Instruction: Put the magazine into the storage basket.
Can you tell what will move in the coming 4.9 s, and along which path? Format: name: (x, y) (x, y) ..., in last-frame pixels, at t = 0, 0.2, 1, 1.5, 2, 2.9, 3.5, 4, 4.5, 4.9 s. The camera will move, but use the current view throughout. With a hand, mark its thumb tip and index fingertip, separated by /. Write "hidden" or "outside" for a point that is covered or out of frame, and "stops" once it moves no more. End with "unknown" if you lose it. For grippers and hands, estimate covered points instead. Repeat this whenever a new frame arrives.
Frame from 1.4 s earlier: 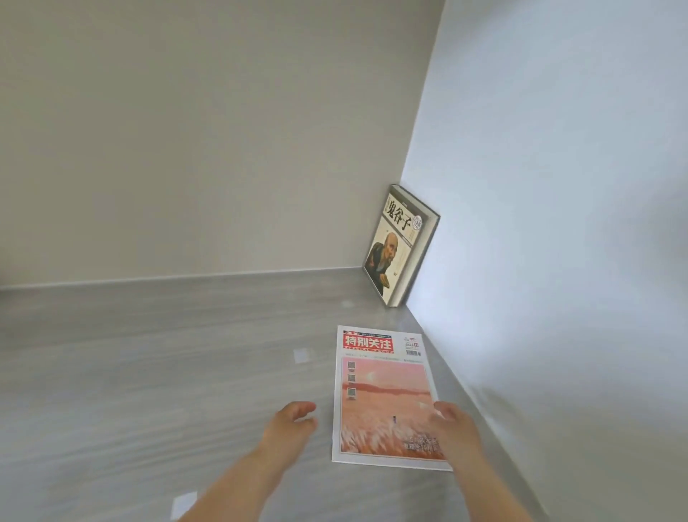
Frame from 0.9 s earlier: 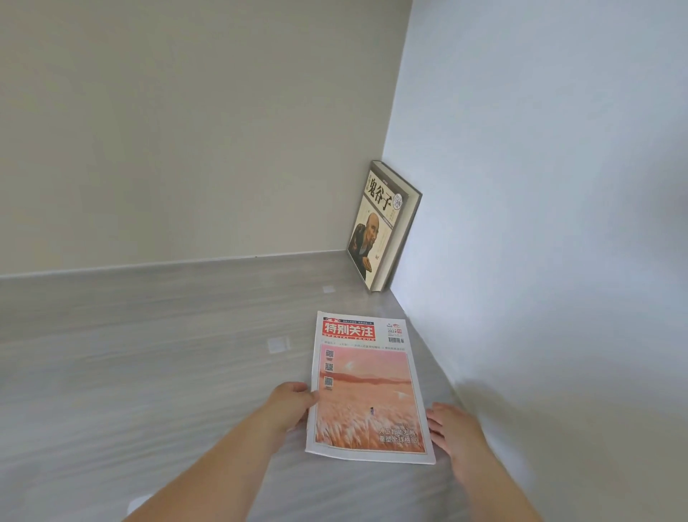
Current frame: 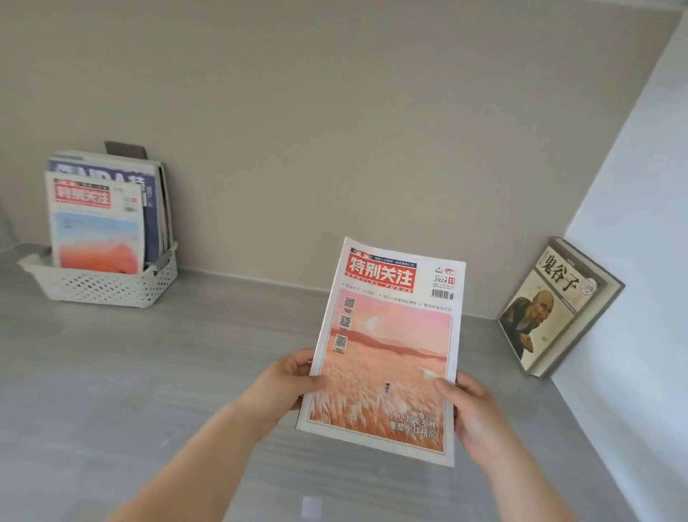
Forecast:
pink-covered magazine: (389, 350) (273, 326) (41, 189) (97, 213) (111, 238) (109, 249) (52, 274) (41, 269) (32, 266) (20, 259)
white perforated storage basket: (99, 282) (99, 282) (99, 282) (99, 282) (99, 282) (94, 299) (57, 329) stops
stack of assorted magazines: (110, 215) (110, 215) (110, 215) (110, 215) (110, 215) (74, 170) outside outside outside outside
left hand: (325, 383)/(340, 359) (199, 341)/(207, 313) outside (38, 223)/(37, 217) (49, 248)/(48, 235) (25, 268)/(38, 253) outside outside outside outside
right hand: (429, 385)/(424, 374) (315, 349)/(307, 340) (75, 218)/(63, 209) (124, 235)/(125, 236) (131, 255)/(137, 246) (148, 275)/(159, 256) (110, 285)/(122, 267) (115, 287)/(124, 268) (122, 287)/(148, 279) (44, 304)/(95, 314)

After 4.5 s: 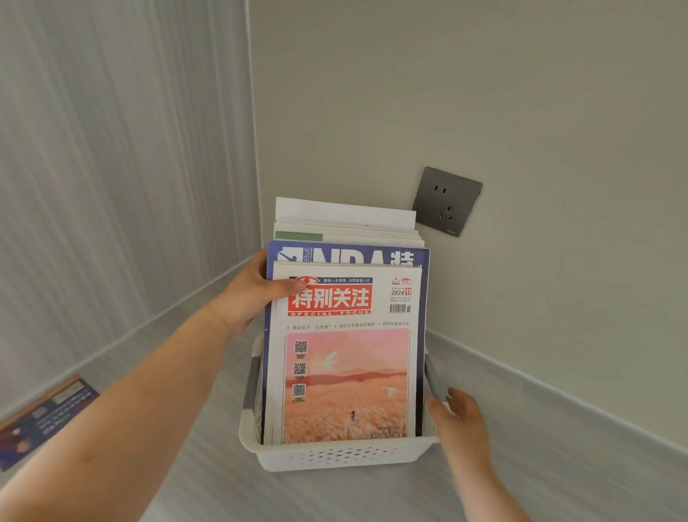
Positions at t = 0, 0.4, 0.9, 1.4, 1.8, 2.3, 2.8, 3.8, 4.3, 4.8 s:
pink-covered magazine: (346, 358) (355, 365) (301, 373) (89, 395) outside outside outside outside outside outside
white perforated storage basket: (344, 450) (347, 447) (314, 456) (165, 487) (63, 515) (30, 512) (30, 505) stops
stack of assorted magazines: (346, 250) (361, 260) (272, 266) outside outside outside outside outside outside outside
left hand: (308, 283)/(302, 258) (313, 298)/(287, 262) (243, 320)/(203, 288) outside outside outside outside outside outside outside
right hand: (427, 397)/(444, 380) (362, 430)/(391, 431) (311, 440)/(330, 427) (168, 457)/(198, 440) (67, 476)/(121, 448) (31, 467)/(87, 444) (105, 393)/(181, 353) outside/(6, 289) outside (23, 283)/(39, 274)

